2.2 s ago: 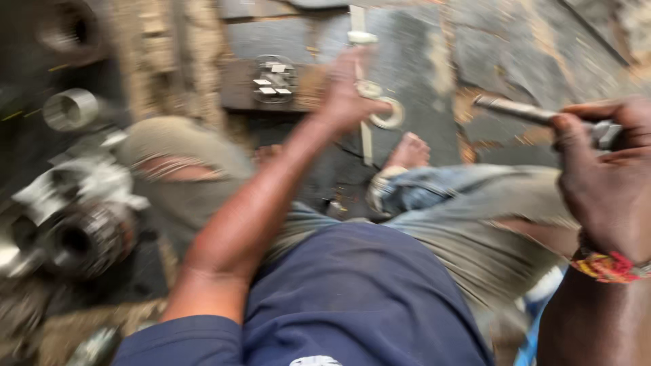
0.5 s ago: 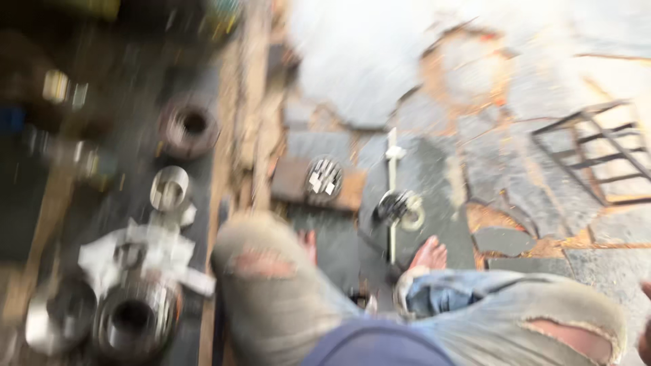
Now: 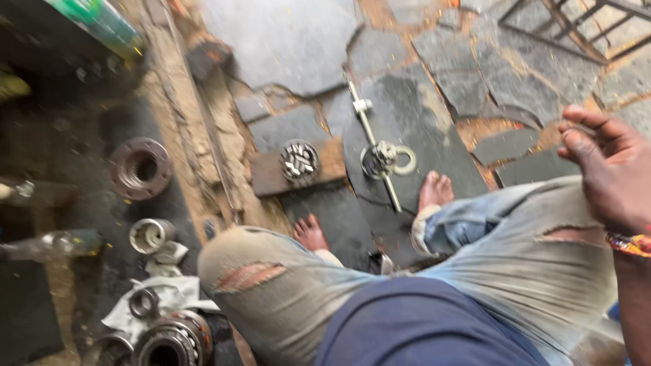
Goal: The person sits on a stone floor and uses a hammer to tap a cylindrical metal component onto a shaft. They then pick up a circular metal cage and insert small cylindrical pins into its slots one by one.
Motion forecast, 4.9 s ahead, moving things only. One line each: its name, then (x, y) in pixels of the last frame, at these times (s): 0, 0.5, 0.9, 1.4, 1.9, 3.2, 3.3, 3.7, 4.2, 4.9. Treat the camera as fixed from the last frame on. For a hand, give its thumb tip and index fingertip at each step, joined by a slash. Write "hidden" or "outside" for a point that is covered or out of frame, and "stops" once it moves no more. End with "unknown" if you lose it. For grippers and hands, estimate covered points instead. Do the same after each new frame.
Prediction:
steel sledge hammer: hidden hidden (48, 265) (538, 179) (545, 181) (468, 131) (450, 136) (421, 145) (458, 113) (425, 139)
steel punch rod: hidden hidden outside (437, 210) (358, 147) (347, 143) (345, 148) (347, 156) (346, 155) (327, 151)
right hand: (572, 133)/(572, 114) (599, 134)/(570, 128) (517, 202)/(458, 179) (532, 157)/(530, 162) (543, 163)/(534, 164) (446, 130)/(459, 143) (429, 135)/(440, 144) (405, 149)/(413, 151) (433, 121)/(427, 129) (413, 140)/(418, 144)

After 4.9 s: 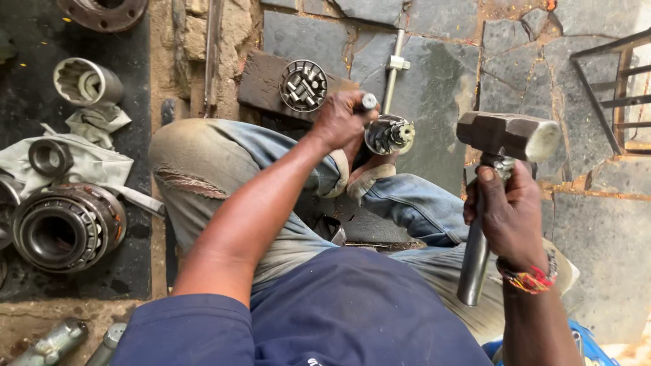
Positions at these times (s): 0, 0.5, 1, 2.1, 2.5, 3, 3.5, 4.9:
steel sledge hammer: (496, 173) (511, 161) (455, 154) (606, 277) (530, 203) (465, 184) (424, 177) (443, 164)
steel punch rod: (367, 103) (372, 126) (375, 133) (368, 128) (407, 135) (384, 113) (382, 115) (375, 125)
splined pinion gear shaft: (392, 135) (392, 135) (392, 135) (407, 140) (402, 151) (395, 137) (393, 135) (391, 139)
left hand: (376, 113)/(376, 110) (378, 136)/(381, 127) (378, 141)/(385, 129) (433, 144)/(419, 123) (421, 156)/(409, 128) (408, 134)/(390, 120) (405, 134)/(389, 120) (397, 141)/(385, 127)
right hand: (483, 166)/(482, 171) (469, 179)/(462, 179) (432, 169)/(436, 170) (606, 270)/(588, 272) (516, 191)/(521, 190) (453, 181)/(463, 170) (415, 176)/(422, 168) (428, 168)/(440, 160)

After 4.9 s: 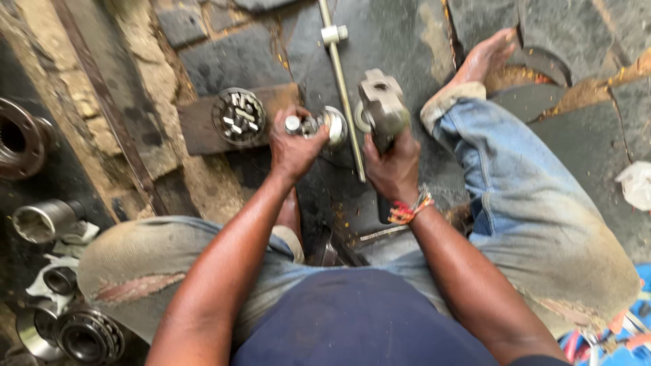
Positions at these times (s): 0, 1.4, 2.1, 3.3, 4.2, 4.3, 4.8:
steel sledge hammer: (384, 127) (379, 139) (393, 126) (377, 139) (379, 135) (372, 142) (366, 155)
steel punch rod: (293, 124) (300, 102) (256, 98) (274, 93) (277, 96) stops
splined pinion gear shaft: (322, 125) (328, 113) (300, 108) (310, 108) (313, 110) stops
left hand: (325, 127)/(307, 118) (334, 108)/(311, 103) (288, 94)/(275, 98) (305, 92)/(288, 94) (309, 94)/(290, 96) stops
right hand: (368, 140)/(380, 124) (367, 145)/(377, 138) (376, 141)/(387, 122) (357, 156)/(362, 145) (360, 158)/(370, 152) (359, 157)/(370, 147) (360, 162)/(367, 146)

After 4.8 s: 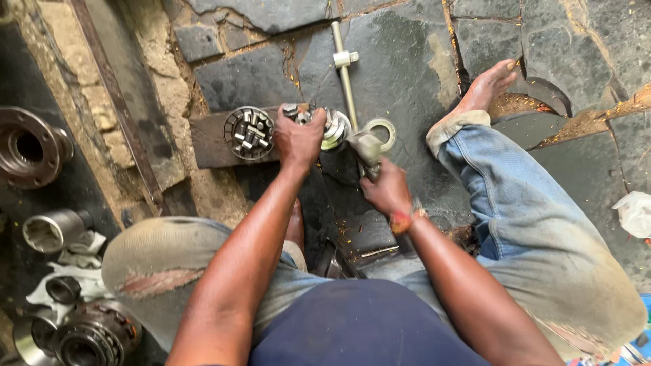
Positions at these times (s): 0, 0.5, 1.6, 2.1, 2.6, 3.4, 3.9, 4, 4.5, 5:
steel sledge hammer: (372, 168) (380, 165) (379, 154) (375, 157) (372, 167) (384, 149) (396, 143) (375, 155) (377, 162) (390, 141)
steel punch rod: (290, 110) (320, 113) (288, 92) (296, 95) (292, 100) (297, 100) (300, 93) (299, 99) (322, 102) (311, 93)
splined pinion gear shaft: (323, 125) (338, 129) (322, 111) (328, 112) (325, 117) (329, 120) (332, 114) (330, 119) (338, 121) (336, 110)
left hand: (320, 110)/(299, 109) (348, 147)/(335, 104) (322, 91)/(296, 93) (330, 95)/(302, 95) (324, 95)/(299, 98) (330, 100)/(302, 100) (332, 97)/(303, 95) (330, 99)/(303, 99) (351, 122)/(330, 102) (343, 101)/(315, 94)
right hand: (367, 175)/(373, 159) (372, 176)/(377, 171) (367, 170)/(375, 160) (365, 168)/(372, 150) (365, 172)/(372, 159) (368, 167)/(375, 155) (373, 161)/(381, 154) (368, 171)/(375, 158) (370, 173)/(374, 166) (376, 156)/(389, 144)

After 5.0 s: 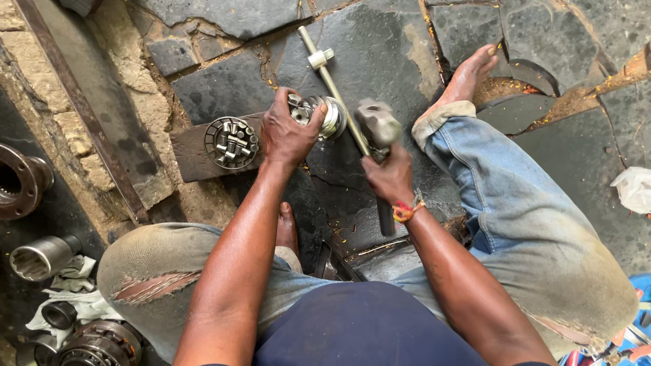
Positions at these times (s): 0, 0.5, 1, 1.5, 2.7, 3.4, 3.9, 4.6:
steel sledge hammer: (378, 142) (369, 153) (371, 168) (391, 135) (372, 151) (372, 146) (386, 126) (382, 152)
steel punch rod: (294, 101) (296, 100) (280, 99) (286, 92) (315, 104) (271, 138) hidden hidden
splined pinion gear shaft: (320, 116) (319, 115) (314, 113) (318, 106) (331, 116) (336, 113) (314, 97) (304, 98)
left hand: (325, 107)/(298, 101) (326, 108)/(298, 100) (312, 100)/(275, 91) (325, 102)/(292, 89) (341, 134)/(319, 102) (347, 121)/(332, 94) (312, 88)/(294, 82) (294, 80)/(278, 81)
right hand: (366, 158)/(377, 145) (359, 164)/(365, 151) (360, 172)/(367, 156) (366, 151)/(372, 155) (359, 159)/(369, 150) (360, 157)/(369, 148) (361, 143)/(367, 136) (367, 157)/(373, 146)

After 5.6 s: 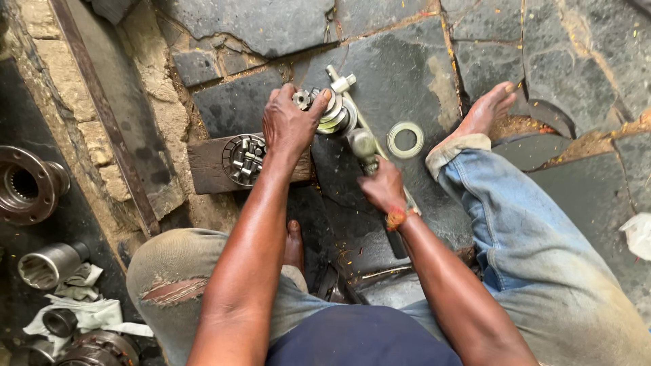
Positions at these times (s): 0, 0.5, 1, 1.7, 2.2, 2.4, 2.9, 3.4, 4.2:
steel sledge hammer: (370, 168) (377, 152) (382, 145) (373, 168) (370, 175) (356, 172) (380, 158) (377, 150) (396, 161)
splined pinion gear shaft: (327, 109) (330, 109) (333, 105) (334, 105) (329, 103) (332, 104) (333, 108) (328, 114) (342, 111)
left hand: (330, 96)/(297, 94) (345, 98)/(318, 86) (342, 89)/(315, 91) (344, 95)/(309, 95) (334, 96)/(312, 82) (340, 104)/(316, 75) (342, 107)/(317, 88) (330, 98)/(306, 98) (362, 105)/(332, 81)
right hand: (360, 173)/(366, 155) (364, 167)/(368, 161) (364, 163)/(370, 154) (363, 173)/(368, 156) (360, 182)/(365, 168) (347, 182)/(353, 165) (367, 164)/(374, 153) (363, 167)/(369, 162) (375, 174)/(381, 169)

